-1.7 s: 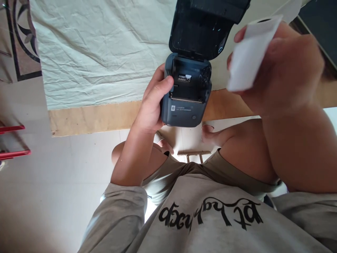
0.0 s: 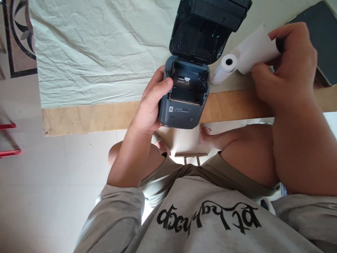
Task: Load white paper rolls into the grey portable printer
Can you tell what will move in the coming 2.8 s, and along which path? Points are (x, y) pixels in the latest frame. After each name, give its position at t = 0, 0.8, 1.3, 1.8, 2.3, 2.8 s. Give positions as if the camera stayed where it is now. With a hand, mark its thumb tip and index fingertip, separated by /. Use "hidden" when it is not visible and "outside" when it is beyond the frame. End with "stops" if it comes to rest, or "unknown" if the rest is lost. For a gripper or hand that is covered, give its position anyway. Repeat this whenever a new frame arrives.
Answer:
white paper roll with wide black core: (259, 51) (264, 56) (266, 50) (191, 75) (175, 98) (189, 112)
left hand: (174, 70)/(182, 62) (162, 93)/(176, 67) (160, 96)/(175, 66) (162, 91)/(174, 70) (178, 105)/(171, 63) (179, 116)/(167, 56)
right hand: (252, 75)/(260, 42) (253, 73)/(256, 41) (250, 69)/(266, 29) (196, 88)/(198, 72) (187, 119)/(189, 111) (254, 59)/(225, 61)

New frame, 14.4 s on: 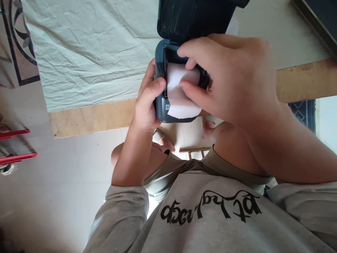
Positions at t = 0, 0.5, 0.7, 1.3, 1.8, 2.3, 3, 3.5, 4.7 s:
white paper roll with small core: (224, 52) (224, 52) (224, 52) (224, 52) (224, 52) (223, 59) (226, 63) (227, 63) (184, 80)
white paper roll with wide black core: (183, 83) (187, 85) (259, 45) (272, 25) (275, 23) stops
left hand: (163, 69)/(170, 62) (161, 65)/(171, 64) (154, 64)/(167, 63) (157, 63)/(171, 60) (152, 67)/(169, 59) (153, 69)/(171, 60) (151, 75)/(170, 61) (148, 73)/(167, 53) (173, 99)/(159, 47)
right hand: (186, 81)/(184, 63) (192, 92)/(182, 62) (273, 32)/(232, 21) (255, 47)/(275, 4) (223, 73)/(236, 35) (214, 78)/(218, 57) (222, 78)/(219, 52) (220, 78)/(218, 51) (201, 89)/(197, 87)

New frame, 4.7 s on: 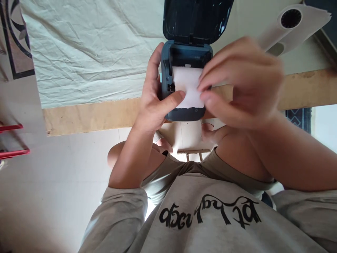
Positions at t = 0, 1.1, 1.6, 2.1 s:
white paper roll with small core: (188, 83) (188, 105) (191, 103) (189, 100)
left hand: (175, 101)/(163, 47) (176, 84)/(177, 58) (165, 70)/(178, 66) (161, 62)/(177, 66)
right hand: (205, 93)/(201, 90) (193, 92)/(196, 46) (211, 85)/(201, 42) (204, 89)/(217, 33)

